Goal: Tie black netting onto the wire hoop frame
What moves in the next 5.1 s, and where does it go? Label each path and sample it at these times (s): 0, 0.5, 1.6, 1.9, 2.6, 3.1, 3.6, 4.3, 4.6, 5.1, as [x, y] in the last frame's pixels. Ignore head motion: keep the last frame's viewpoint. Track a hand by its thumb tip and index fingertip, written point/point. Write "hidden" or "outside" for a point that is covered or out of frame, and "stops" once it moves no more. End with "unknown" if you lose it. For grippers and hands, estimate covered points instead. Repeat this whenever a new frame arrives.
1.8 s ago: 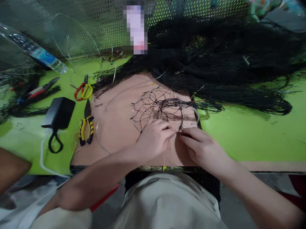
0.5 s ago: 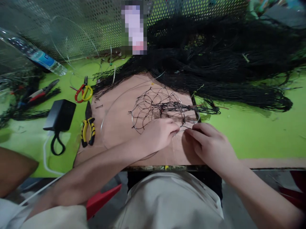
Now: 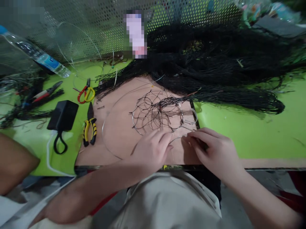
long curved silver wire: [103, 123] [100, 127] [45, 120] [38, 90] [100, 116] [104, 123] [103, 120] [103, 119] [103, 118] [100, 119]
left hand: [171, 145]/[172, 140] [171, 162]/[181, 154] [171, 159]/[183, 160] [172, 157]/[183, 155] [173, 149]/[182, 144] [173, 145]/[179, 137] [174, 139]/[173, 134] [174, 132]/[175, 130] [172, 132]/[174, 131] [169, 133]/[165, 134]
right hand: [193, 139]/[188, 138] [194, 159]/[186, 161] [196, 157]/[188, 160] [196, 153]/[188, 160] [197, 153]/[193, 147] [195, 141]/[194, 140] [189, 135]/[192, 141] [187, 133]/[181, 136] [183, 131]/[178, 132] [178, 132]/[180, 135]

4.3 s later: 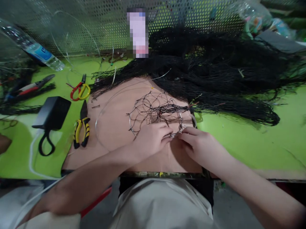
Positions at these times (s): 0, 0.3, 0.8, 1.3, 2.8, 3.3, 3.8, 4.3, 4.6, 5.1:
long curved silver wire: [97, 120] [97, 119] [94, 120] [94, 119] [96, 121] [90, 121] [95, 121] stops
left hand: [172, 138]/[173, 135] [170, 137]/[172, 136] [167, 138]/[163, 138] [167, 137]/[169, 135] [171, 138]/[169, 141] stops
right hand: [185, 139]/[179, 141] [181, 137]/[176, 137] [176, 137]/[178, 141] [177, 138]/[176, 140] [181, 136]/[176, 136] [182, 131]/[176, 134] [183, 131]/[175, 135] [182, 134]/[179, 137] [185, 133]/[181, 136] [186, 133]/[179, 134]

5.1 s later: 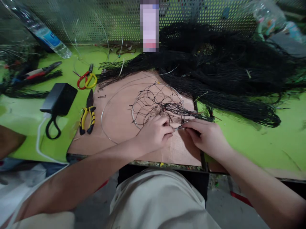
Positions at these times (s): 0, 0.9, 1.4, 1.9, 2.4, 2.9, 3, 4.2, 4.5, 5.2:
right hand: [189, 128]/[182, 129] [183, 134]/[177, 131] [182, 131]/[179, 133] [183, 130]/[183, 133] [183, 130]/[183, 133] [182, 130]/[181, 132] [182, 130]/[181, 132] [182, 130]/[182, 132] [182, 131]/[181, 131] [182, 133]/[182, 134]

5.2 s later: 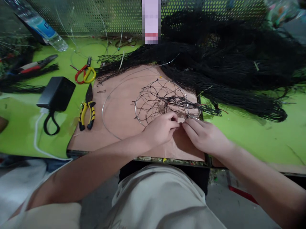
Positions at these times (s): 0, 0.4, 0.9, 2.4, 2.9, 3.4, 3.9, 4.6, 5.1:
right hand: [185, 128]/[185, 129] [186, 128]/[185, 129] [187, 129]/[185, 130] [189, 126]/[185, 129] [192, 132]/[188, 134] [188, 131]/[187, 131] [186, 126]/[186, 127] stops

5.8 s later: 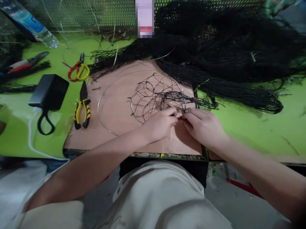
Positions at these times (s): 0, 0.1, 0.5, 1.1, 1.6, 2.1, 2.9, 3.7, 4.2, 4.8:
left hand: [176, 122]/[176, 127] [177, 121]/[177, 126] [177, 121]/[176, 126] [176, 120]/[181, 120] [176, 118]/[179, 121] [176, 118]/[180, 120] [180, 120]/[179, 124] [175, 119]/[180, 121] [177, 120]/[176, 124] [176, 120]/[181, 118]
right hand: [183, 119]/[184, 122] [185, 123]/[182, 124] [183, 127]/[179, 125] [180, 127]/[182, 129] [181, 128]/[178, 125] [183, 129]/[177, 124] [183, 129]/[179, 128] [183, 128]/[178, 126] [186, 128]/[179, 123] [189, 121]/[183, 120]

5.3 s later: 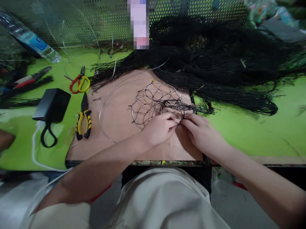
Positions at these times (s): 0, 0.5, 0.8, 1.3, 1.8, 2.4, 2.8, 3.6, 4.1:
wire hoop with black netting: [157, 105] [157, 105] [157, 105] [158, 105] [158, 104] [158, 105] [159, 106] [161, 107] [167, 111]
right hand: [187, 127]/[180, 125] [185, 128]/[180, 126] [188, 127]/[180, 126] [187, 127]/[179, 128] [190, 128]/[180, 130] [184, 124]/[179, 127] [186, 126]/[181, 127] [191, 121]/[185, 121] [191, 138]/[189, 132]

